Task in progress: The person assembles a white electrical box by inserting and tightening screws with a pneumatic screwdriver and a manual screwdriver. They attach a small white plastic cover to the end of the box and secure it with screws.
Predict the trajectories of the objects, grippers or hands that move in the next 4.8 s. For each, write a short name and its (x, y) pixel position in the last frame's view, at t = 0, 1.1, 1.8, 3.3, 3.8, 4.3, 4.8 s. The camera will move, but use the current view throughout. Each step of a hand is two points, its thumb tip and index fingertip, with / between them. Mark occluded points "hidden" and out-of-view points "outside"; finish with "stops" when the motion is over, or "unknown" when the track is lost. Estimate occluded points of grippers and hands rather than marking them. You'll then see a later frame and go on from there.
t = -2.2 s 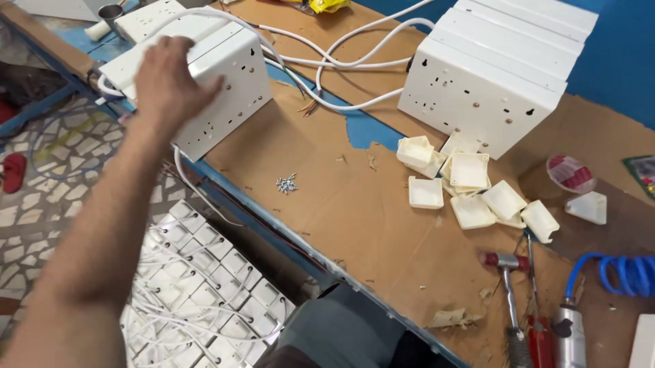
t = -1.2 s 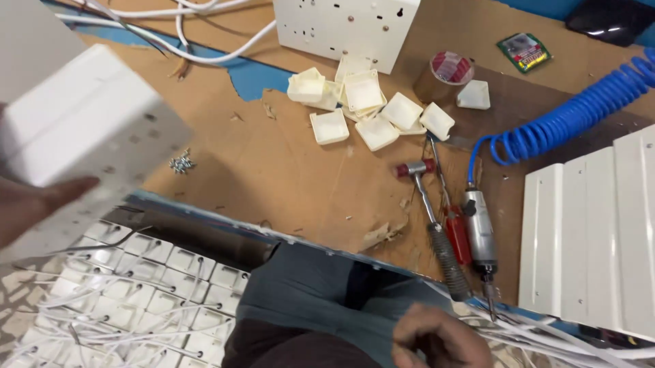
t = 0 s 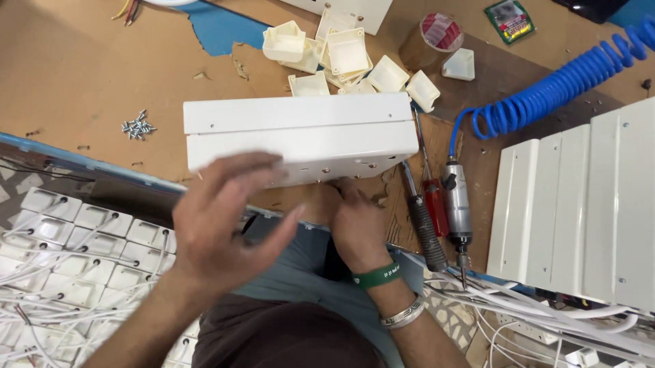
white metal electrical box with cable: (300, 138) (300, 138) (300, 138) (300, 138) (300, 138) (300, 138) (312, 147)
silver pneumatic screwdriver: (457, 206) (457, 206) (456, 204) (557, 237) (582, 239) outside (627, 19)
small silver screw: hidden (353, 235) (356, 255) (375, 235) (386, 241) (409, 172) (416, 107)
left hand: (299, 206)/(281, 174) (336, 245)/(347, 231) (345, 259)/(353, 250) (360, 234)/(374, 237) (376, 249)/(384, 240) (409, 198)/(384, 100) (421, 166)/(393, 111)
right hand: (338, 208)/(329, 191) (352, 244)/(357, 240) (444, 197)/(460, 192) (523, 223)/(520, 182) (567, 234)/(553, 190) outside (566, 6)/outside

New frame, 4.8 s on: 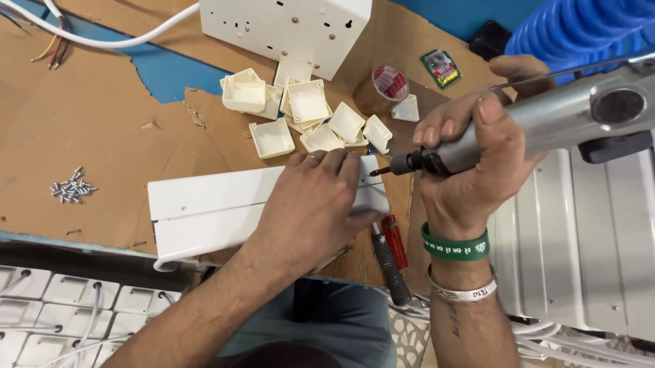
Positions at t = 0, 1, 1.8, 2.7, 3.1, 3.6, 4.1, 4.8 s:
white metal electrical box with cable: (268, 208) (269, 203) (270, 201) (268, 214) (261, 201) (228, 203) (242, 203) (241, 203)
silver pneumatic screwdriver: (537, 121) (493, 94) (443, 138) (531, 138) (451, 193) (410, 229) stops
small red-faced mallet: (384, 254) (384, 254) (384, 254) (384, 254) (384, 254) (384, 254) (384, 254) (362, 243)
red-handled screwdriver: (393, 237) (393, 237) (393, 237) (393, 237) (393, 237) (380, 223) (398, 158) (389, 244)
small silver screw: (372, 174) (370, 170) hidden (366, 189) (309, 253) hidden hidden hidden
left hand: (376, 221)/(348, 168) (374, 222)/(354, 172) (365, 227)/(356, 176) (358, 197)/(360, 183) (305, 258)/(302, 246) (271, 177)/(260, 169) (273, 202)/(269, 181) (278, 188)/(271, 178)
right hand: (493, 106)/(504, 72) (415, 106)/(425, 73) (431, 129)/(417, 144) (481, 115)/(487, 93) (430, 196)/(456, 183) (373, 223)/(382, 214) (400, 169)/(418, 136) (367, 248)/(381, 229)

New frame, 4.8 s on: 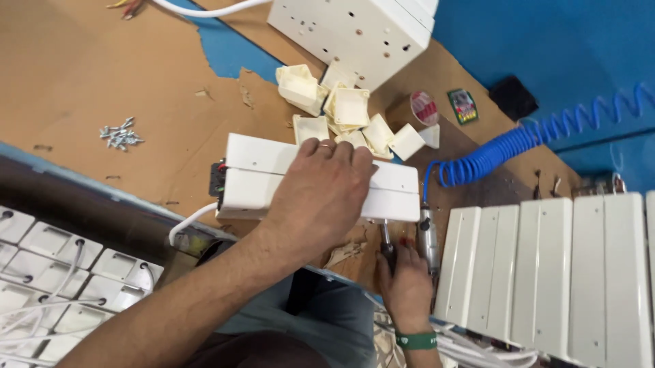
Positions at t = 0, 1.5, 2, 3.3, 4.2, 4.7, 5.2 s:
white metal electrical box with cable: (319, 186) (319, 189) (314, 188) (327, 194) (329, 196) (319, 197) (333, 198)
small red-faced mallet: (388, 250) (294, 110) (482, 196) (495, 187) (379, 179) (483, 190) (431, 280)
left hand: (360, 181)/(355, 171) (365, 188)/(358, 173) (360, 188)/(349, 178) (373, 176)/(352, 178) (355, 184)/(350, 182) (365, 183)/(353, 184) (382, 184)/(369, 182)
right hand: (384, 257)/(400, 244) (355, 148)/(327, 109) (490, 220)/(488, 193) (495, 224)/(494, 180) (387, 203)/(374, 158) (454, 226)/(483, 187) (414, 264)/(436, 253)

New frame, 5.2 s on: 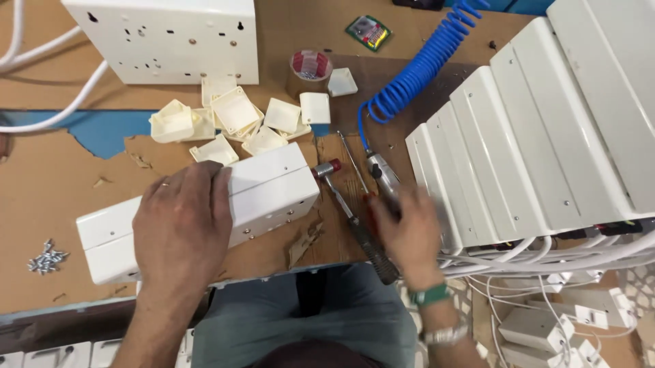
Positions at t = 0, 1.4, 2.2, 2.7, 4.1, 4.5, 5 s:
white metal electrical box with cable: (200, 215) (220, 213) (220, 213) (226, 209) (232, 212) (232, 213) (234, 196)
silver pneumatic screwdriver: (387, 182) (492, 216) (493, 119) (373, 40) (355, 50) (363, 49) (375, 60)
small silver screw: hidden (345, 256) (322, 198) hidden hidden hidden hidden
left hand: (226, 174)/(216, 180) (332, 269)/(340, 257) (318, 211)/(306, 159) (306, 187)/(287, 126) (313, 167)/(287, 128) (310, 172)/(287, 129) (279, 196)/(261, 148)
right hand: (376, 206)/(390, 183) (472, 203)/(488, 166) (440, 125)/(423, 88) (301, 69)/(306, 37) (287, 95)/(287, 78) (292, 98)/(295, 83) (317, 84)/(321, 88)

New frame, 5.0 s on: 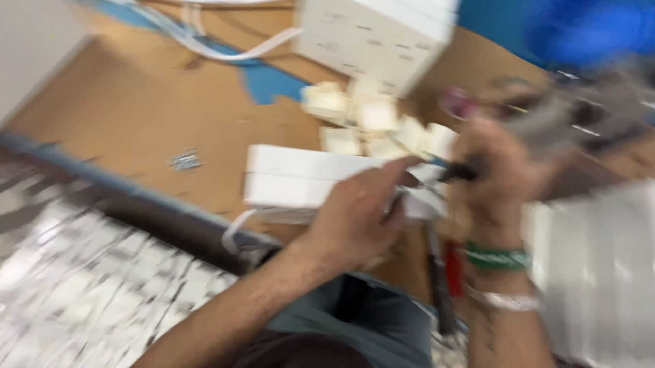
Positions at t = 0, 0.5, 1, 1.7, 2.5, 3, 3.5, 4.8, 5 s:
white metal electrical box with cable: (343, 184) (328, 190) (328, 190) (328, 190) (328, 190) (328, 190) (339, 182) stops
silver pneumatic screwdriver: (542, 128) (481, 152) (514, 172) (618, 229) (534, 255) (458, 210) (327, 62) (290, 69) (417, 96)
small silver screw: hidden hidden hidden hidden (360, 242) (318, 232) (259, 170) (263, 176) (264, 177)
left hand: (390, 202)/(402, 156) (138, 163)/(131, 155) (182, 164)/(174, 157) (223, 183)/(224, 164) (343, 252)/(350, 239) (311, 243)/(308, 209) (266, 178)/(227, 128) (269, 172)/(227, 132) (272, 180)/(226, 135)
right hand: (480, 125)/(478, 130) (494, 127)/(481, 154) (509, 129)/(483, 158) (624, 193)/(628, 160) (572, 251)/(555, 208) (456, 192)/(448, 139) (260, 79)/(273, 51) (228, 98)/(236, 74) (367, 90)/(374, 60)

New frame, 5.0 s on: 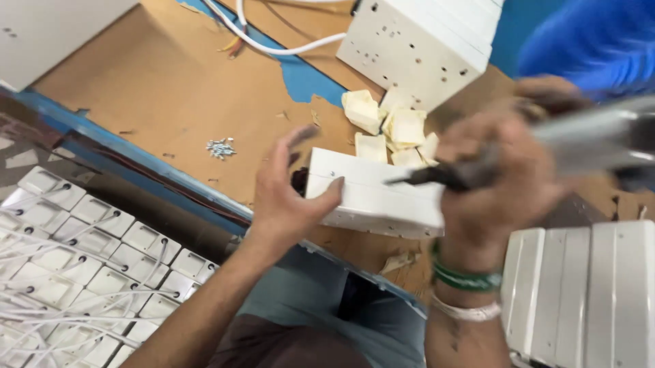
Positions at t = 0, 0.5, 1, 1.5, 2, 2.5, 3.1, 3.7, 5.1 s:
white metal electrical box with cable: (384, 194) (366, 215) (335, 268) (348, 219) (360, 212) (371, 219) (370, 199) (367, 211) (372, 226)
silver pneumatic screwdriver: (548, 148) (481, 243) (473, 236) stops
small red-faced mallet: (443, 283) (443, 283) (443, 283) (443, 283) (443, 283) (443, 283) (443, 283) (455, 261) (299, 141)
left hand: (336, 181)/(306, 129) (309, 204)/(303, 165) (279, 226)/(271, 231) (303, 242)/(281, 191) (290, 230)/(274, 185) (256, 212)/(243, 192) (359, 210)/(365, 155) (405, 232)/(411, 169) (387, 231)/(392, 200)
right hand: (495, 130)/(509, 105) (464, 243)/(486, 247) (411, 252)/(410, 235) (411, 242)/(436, 187) (406, 240)/(434, 186) (400, 240)/(420, 201) (442, 245)/(458, 219) (441, 271)/(457, 262) (393, 180)/(355, 144)

